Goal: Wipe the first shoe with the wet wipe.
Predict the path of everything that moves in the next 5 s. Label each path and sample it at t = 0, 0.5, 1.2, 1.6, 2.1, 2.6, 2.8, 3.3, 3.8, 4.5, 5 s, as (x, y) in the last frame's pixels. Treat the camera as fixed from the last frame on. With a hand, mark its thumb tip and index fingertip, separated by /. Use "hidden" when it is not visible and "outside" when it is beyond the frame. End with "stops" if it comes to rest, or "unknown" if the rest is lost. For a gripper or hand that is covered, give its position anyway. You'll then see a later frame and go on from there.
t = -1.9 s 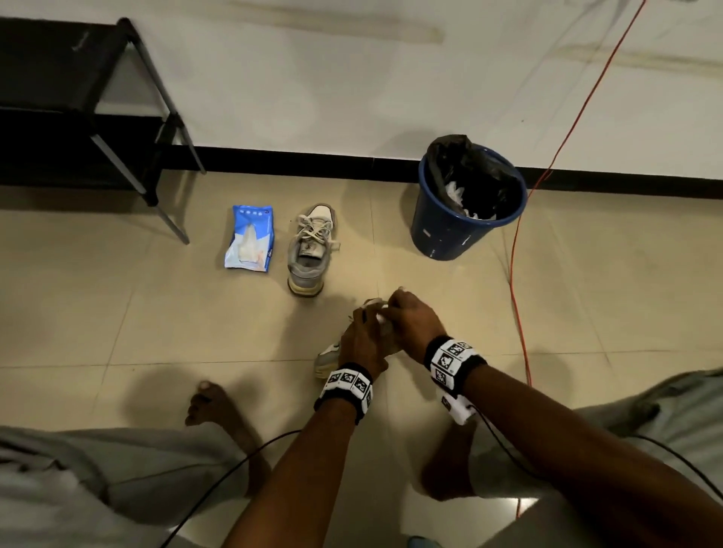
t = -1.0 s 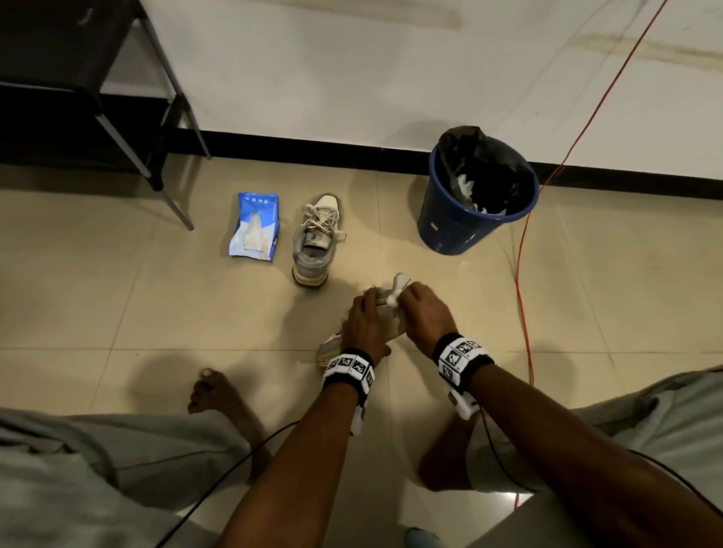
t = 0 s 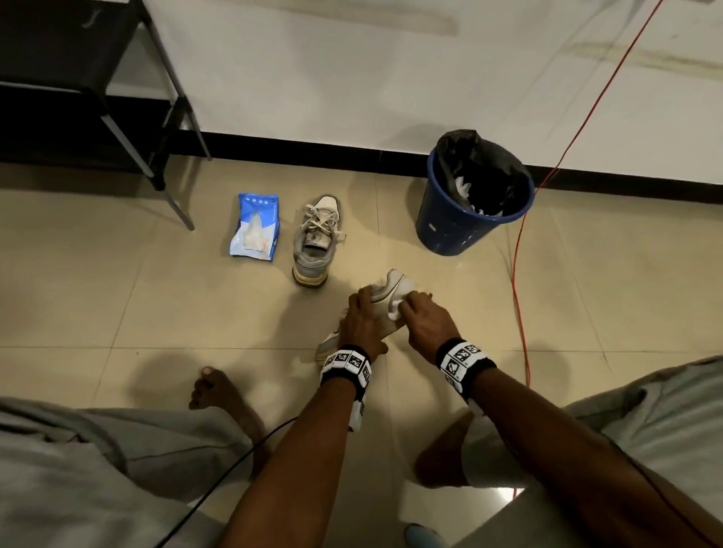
grey and white sneaker: (376, 313) (375, 312) (377, 312) (375, 305) (358, 330) (363, 327) (369, 325) (369, 323) (375, 321) (374, 317) (383, 296)
white wet wipe: (395, 307) (415, 300) (423, 295) (408, 292) (404, 288) (400, 285) (408, 289) (407, 300) (420, 305) (423, 296) (425, 290)
left hand: (392, 354)/(374, 297) (389, 357)/(374, 298) (383, 355)/(368, 299) (409, 321)/(368, 291) (411, 341)/(373, 296) (415, 345)/(377, 300) (414, 344)/(377, 300) (414, 338)/(378, 302) (414, 342)/(374, 300) (401, 345)/(373, 297) (394, 332)/(367, 286)
right hand: (419, 326)/(410, 312) (433, 317)/(426, 307) (432, 301)/(432, 292) (418, 298)/(416, 293) (388, 296)/(384, 288) (410, 292)/(407, 292) (417, 294)/(412, 292) (414, 302)/(411, 306) (434, 312)/(422, 309) (415, 335)/(401, 337) (436, 291)/(428, 284)

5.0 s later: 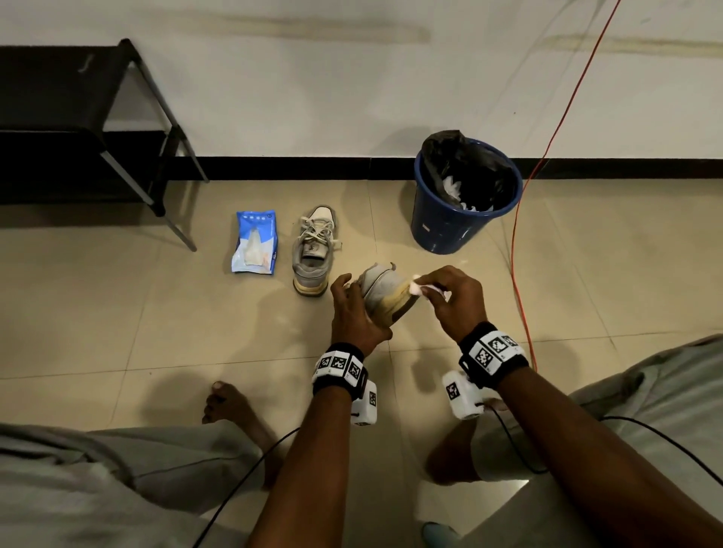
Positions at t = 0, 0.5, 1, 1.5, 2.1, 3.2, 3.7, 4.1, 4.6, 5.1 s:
grey and white sneaker: (378, 299) (379, 298) (389, 309) (390, 311) (386, 302) (414, 323) (421, 317) (406, 318) (406, 317) (398, 311)
white wet wipe: (418, 289) (401, 310) (417, 304) (399, 311) (395, 308) (402, 304) (431, 305) (411, 303) (412, 308) (408, 319)
left hand: (392, 333)/(363, 290) (416, 324)/(361, 291) (422, 339)/(373, 306) (423, 347)/(378, 311) (422, 329)/(385, 305) (437, 366)/(400, 317) (432, 360)/(389, 307) (415, 355)/(369, 306) (412, 353)/(377, 309) (410, 348)/(374, 307)
right hand: (428, 290)/(420, 284) (406, 315)/(400, 309) (426, 302)/(422, 298) (409, 316)/(408, 309) (401, 314)/(404, 307) (416, 306)/(408, 302) (432, 310)/(426, 306) (418, 311)/(413, 307) (423, 317)/(418, 310) (426, 324)/(419, 318)

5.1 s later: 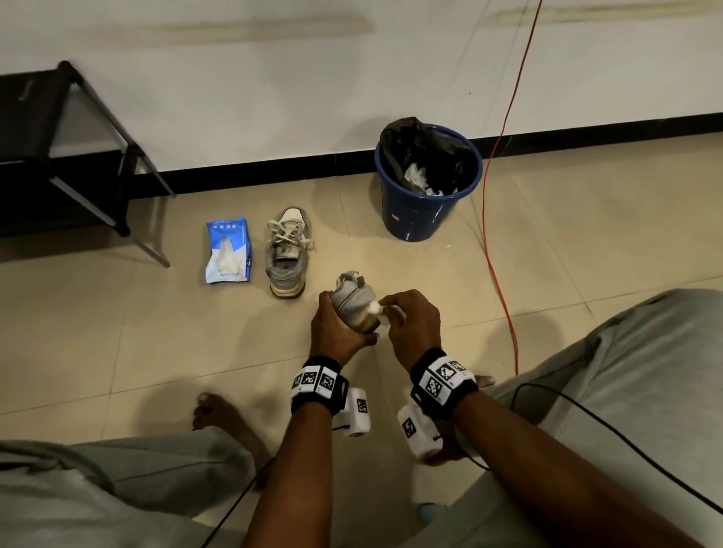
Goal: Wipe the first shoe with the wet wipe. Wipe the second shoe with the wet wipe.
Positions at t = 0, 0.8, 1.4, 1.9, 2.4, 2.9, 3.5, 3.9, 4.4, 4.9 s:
grey and white sneaker: (355, 302) (353, 308) (347, 272) (348, 244) stops
grey and white sneaker: (288, 252) (288, 252) (288, 252) (288, 252) (287, 250) (292, 264) (331, 278) (335, 277) (334, 281) (329, 289)
white wet wipe: (376, 308) (368, 314) (381, 305) (372, 293) (379, 287) (354, 301) (349, 272) (345, 258) (334, 256) (319, 265)
left hand: (382, 337)/(344, 301) (380, 332)/(354, 303) (378, 314)/(362, 283) (362, 294)/(359, 285) (289, 297)/(284, 272) (312, 304)/(311, 286) (352, 310)/(319, 278) (352, 312)/(323, 255) (357, 301)/(317, 251) (358, 307)/(327, 271)
right hand: (395, 311)/(387, 307) (379, 318)/(373, 314) (383, 309)/(385, 308) (375, 295)/(376, 292) (380, 294)/(382, 292) (358, 306)/(361, 304) (354, 276)/(353, 272) (349, 261)/(350, 256) (342, 264)/(339, 252) (332, 270)/(326, 263)

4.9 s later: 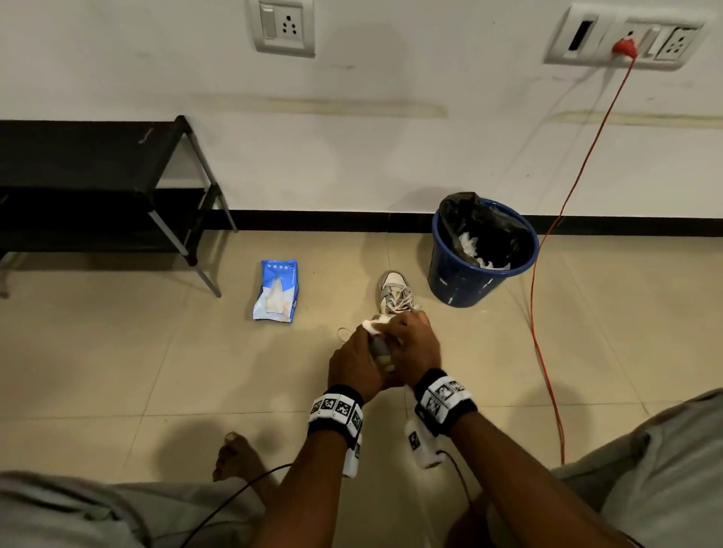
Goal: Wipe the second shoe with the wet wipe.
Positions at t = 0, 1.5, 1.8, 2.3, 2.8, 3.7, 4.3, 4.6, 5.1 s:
grey and white sneaker: (378, 349) (389, 339) (380, 337) (363, 353) (355, 363) (362, 363) (360, 360) (354, 359) (352, 353)
white wet wipe: (374, 324) (404, 349) (398, 346) (362, 355) (349, 353) (368, 340) (367, 341) (362, 346) (366, 352)
left hand: (409, 375)/(380, 331) (411, 368)/(386, 318) (403, 367)/(371, 302) (376, 397)/(357, 347) (370, 398)/(345, 356) (376, 407)/(348, 352) (370, 402)/(345, 353) (365, 401)/(339, 355) (364, 389)/(342, 338)
right hand: (387, 331)/(381, 324) (410, 360)/(411, 358) (403, 363)/(403, 355) (371, 363)/(368, 353) (359, 357)/(355, 355) (377, 353)/(369, 343) (377, 350)/(374, 341) (370, 358)/(367, 349) (380, 364)/(370, 351)

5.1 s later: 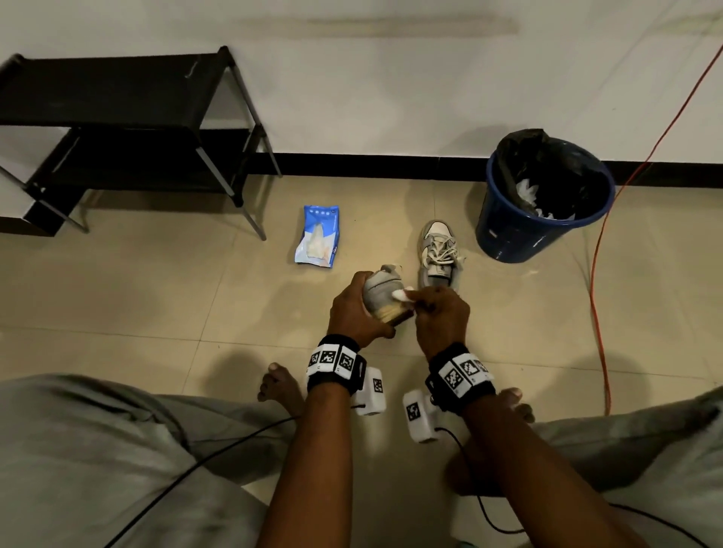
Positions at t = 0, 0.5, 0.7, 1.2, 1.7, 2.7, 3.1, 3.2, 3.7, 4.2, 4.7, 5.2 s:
grey and white sneaker: (386, 296) (363, 299) (379, 295) (381, 302) (374, 305) (385, 298) (382, 295) stops
white wet wipe: (401, 296) (376, 302) (370, 316) (374, 320) (385, 296) (376, 316) (390, 301) (389, 306) (374, 313) (386, 319) (388, 312) (381, 320)
left hand: (397, 332)/(377, 281) (376, 335)/(357, 284) (379, 341)/(354, 290) (389, 346)/(356, 304) (386, 342)/(357, 300) (385, 336)/(356, 280) (389, 328)/(351, 273) (392, 330)/(354, 274) (385, 326)/(338, 267) (386, 344)/(353, 296) (376, 338)/(347, 299) (375, 340)/(348, 296)
right hand: (415, 309)/(405, 296) (390, 316)/(382, 303) (387, 320)/(379, 311) (387, 327)/(379, 317) (394, 302)/(387, 294) (388, 326)/(381, 319) (387, 308)/(387, 307) (394, 309)/(395, 305) (383, 316)/(382, 309) (392, 322)/(391, 316) (397, 315)/(396, 310) (393, 324)/(385, 316)

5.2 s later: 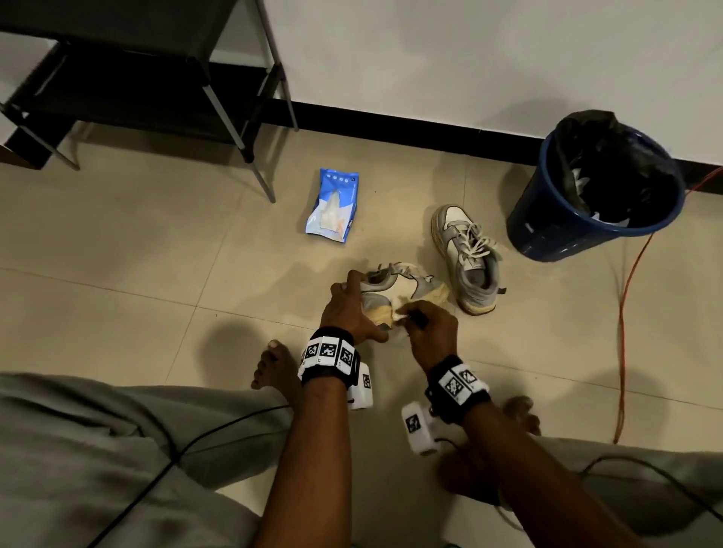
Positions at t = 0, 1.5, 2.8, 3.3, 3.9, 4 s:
grey and white sneaker: (399, 292) (379, 305) (402, 287) (397, 290) (389, 292) (389, 294)
white wet wipe: (399, 315) (391, 291) (399, 298) (414, 293) (415, 290) (392, 310)
left hand: (390, 337)/(364, 283) (386, 345)/(363, 291) (392, 334)/(369, 283) (388, 331)/(361, 286) (379, 332)/(352, 285) (371, 339)/(348, 291)
right hand: (411, 320)/(403, 312) (403, 289)/(395, 281) (409, 311)/(405, 304) (425, 305)/(421, 302) (424, 303)/(421, 298) (400, 321)/(395, 317)

